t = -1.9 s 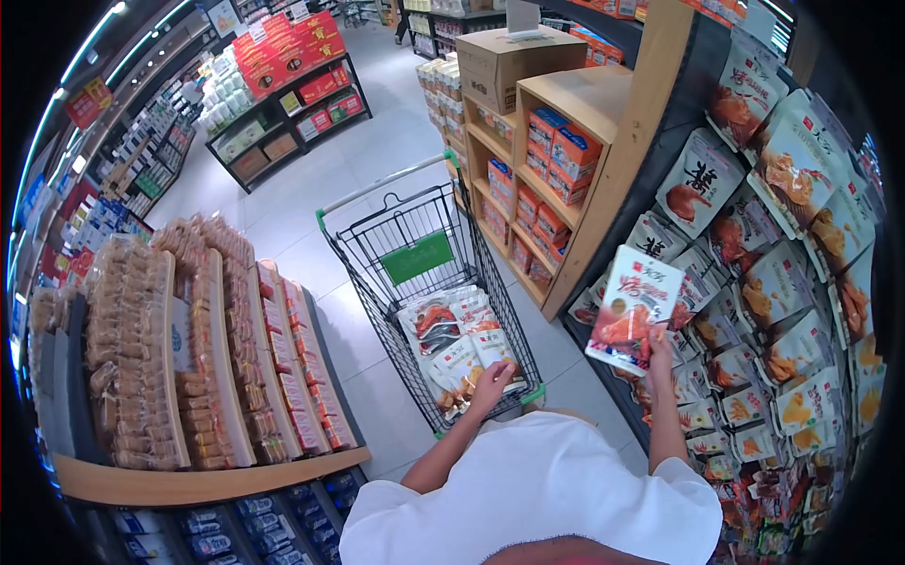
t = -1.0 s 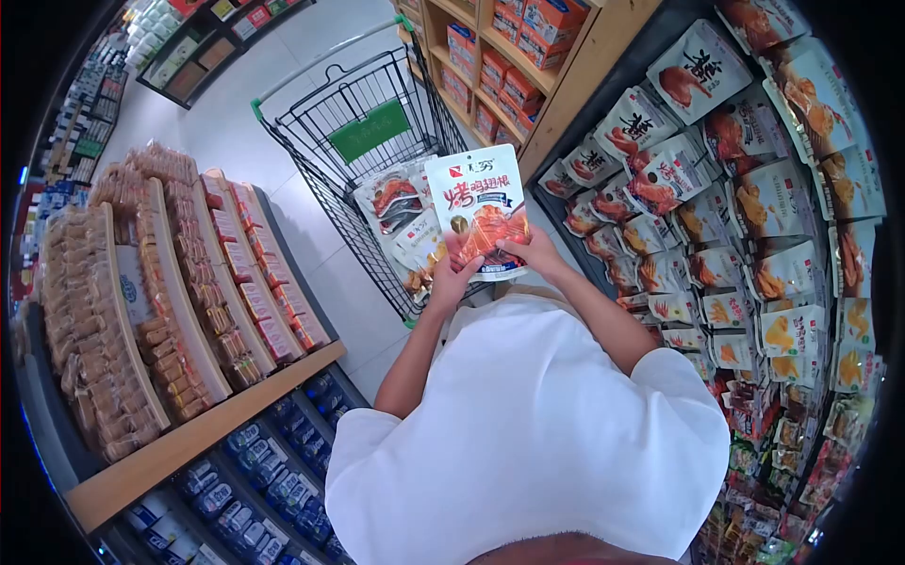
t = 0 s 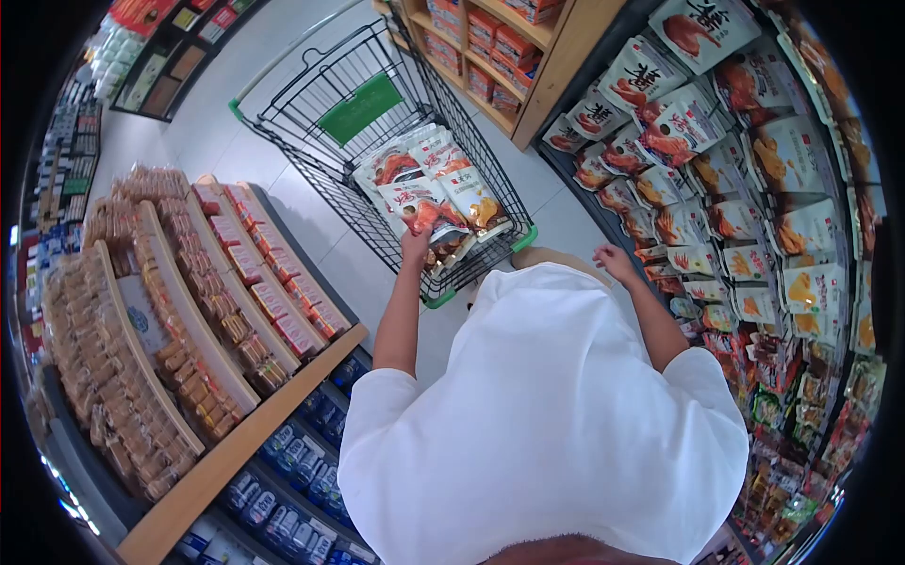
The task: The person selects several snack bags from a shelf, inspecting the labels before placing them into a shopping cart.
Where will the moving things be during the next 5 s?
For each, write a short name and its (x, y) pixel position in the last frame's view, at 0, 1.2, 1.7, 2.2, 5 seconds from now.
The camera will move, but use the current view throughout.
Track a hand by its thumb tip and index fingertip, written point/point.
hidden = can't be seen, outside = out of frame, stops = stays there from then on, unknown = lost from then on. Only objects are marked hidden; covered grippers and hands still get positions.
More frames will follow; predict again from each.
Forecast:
white and red roasted chicken wing snack bag: (421, 209) (394, 181) stops
black wire shopping cart with green trim: (387, 153) (426, 157) (426, 165) (439, 168) (403, 160)
left hand: (431, 225)/(425, 224) (495, 268)/(490, 269) (502, 275)/(495, 274) (504, 265)/(499, 263) unknown
right hand: (597, 251)/(594, 253) (614, 297)/(610, 297) (614, 344)/(612, 345) (618, 288)/(614, 287) (615, 301)/(610, 302)

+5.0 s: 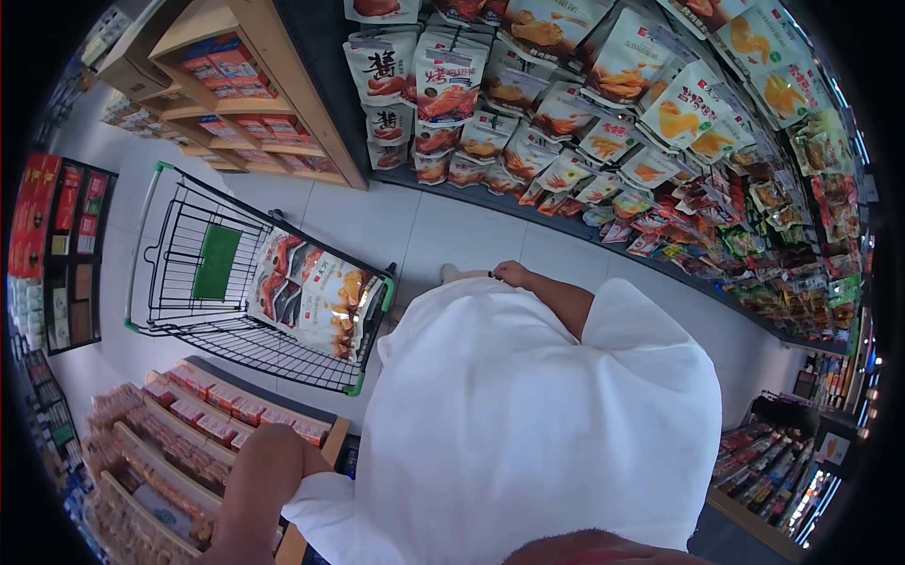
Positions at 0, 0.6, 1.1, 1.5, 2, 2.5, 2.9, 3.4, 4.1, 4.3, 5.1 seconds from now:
right hand: (493, 274)/(492, 276) (481, 276)/(480, 277) (512, 300)/(507, 300) (525, 319)/(522, 316) (544, 331)/(541, 332) (558, 353)/(554, 355) (558, 349)/(553, 351) (558, 340)/(554, 341) (550, 334)/(546, 334) (544, 334)/(540, 335) (511, 306)/(511, 306)

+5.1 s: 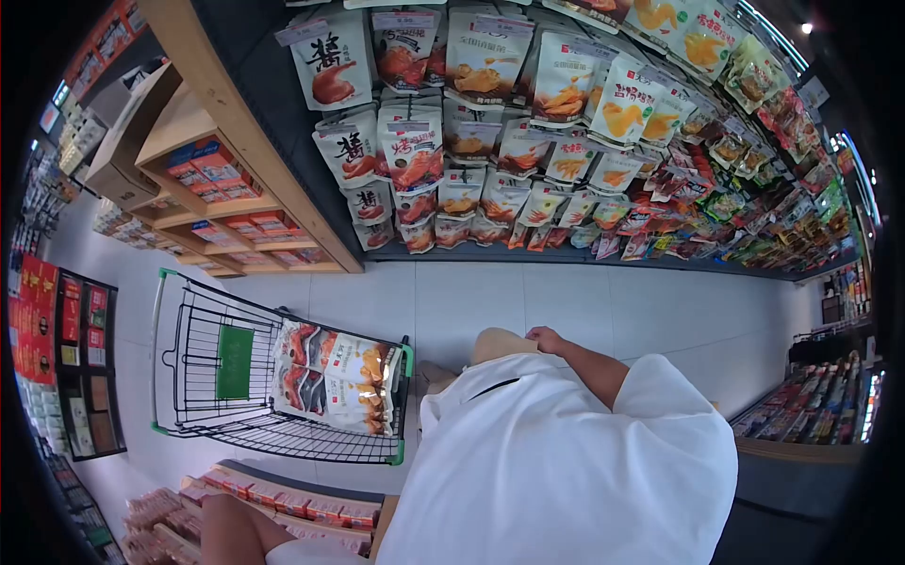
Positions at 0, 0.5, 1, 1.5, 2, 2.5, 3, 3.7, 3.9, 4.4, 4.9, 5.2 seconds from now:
right hand: (527, 341)/(527, 341) (520, 333)/(519, 333) (487, 295)/(484, 298) (520, 330)/(519, 330) (486, 324)/(485, 323) (468, 335)/(469, 335) (469, 331)/(470, 328) (477, 330)/(477, 329) (474, 325)/(476, 325) (447, 232)/(443, 234) (402, 84)/(414, 74) (405, 72)/(419, 70)

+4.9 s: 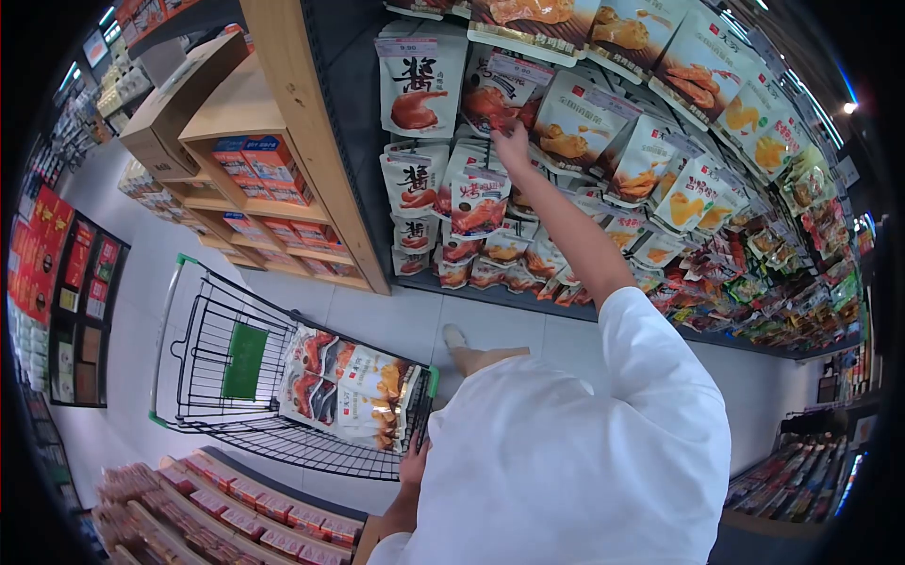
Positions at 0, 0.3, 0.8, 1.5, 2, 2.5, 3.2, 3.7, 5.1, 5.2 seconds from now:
white and red roasted chicken wing snack bag: (501, 96) (500, 95) (502, 99) (501, 104) (502, 105) (501, 104) (499, 102) (495, 108) (426, 305) (406, 344)
right hand: (493, 132)/(505, 122) (494, 116)/(506, 117) (507, 117)/(509, 123) (529, 124)/(527, 123) (531, 126)/(524, 124) (529, 126)/(520, 123) (526, 126)/(518, 125) (519, 134)/(512, 131) (450, 316)/(445, 321) (425, 349)/(421, 353)

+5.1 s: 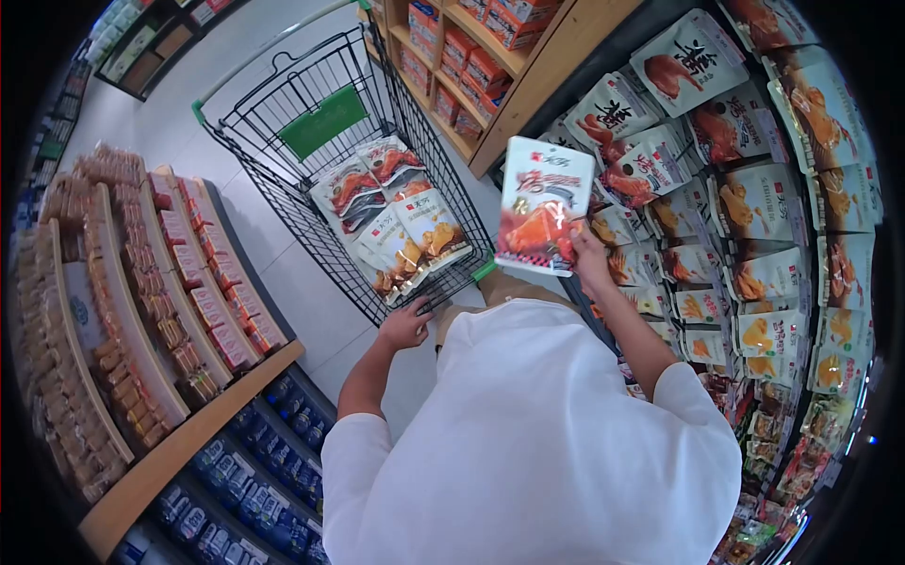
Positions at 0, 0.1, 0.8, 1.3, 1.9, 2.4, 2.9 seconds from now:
white and red roasted chicken wing snack bag: (543, 206) (496, 220) (448, 232) (333, 169) (348, 200) stops
white and red roasted chicken wing snack bag: (641, 168) (641, 168) (641, 168) (641, 179) (636, 177) (634, 191) (533, 234)
left hand: (423, 328)/(432, 316) (428, 324)/(433, 311) (433, 260)/(428, 244) (350, 186)/(340, 173) (359, 247)/(361, 249) (400, 279)/(399, 274) (463, 281)/(446, 258)
right hand: (576, 229)/(566, 229) (534, 235)/(523, 235) (500, 248)/(492, 250) (655, 197)/(658, 200) (660, 180)/(670, 190) (659, 193)/(655, 189) (563, 236)/(554, 224)

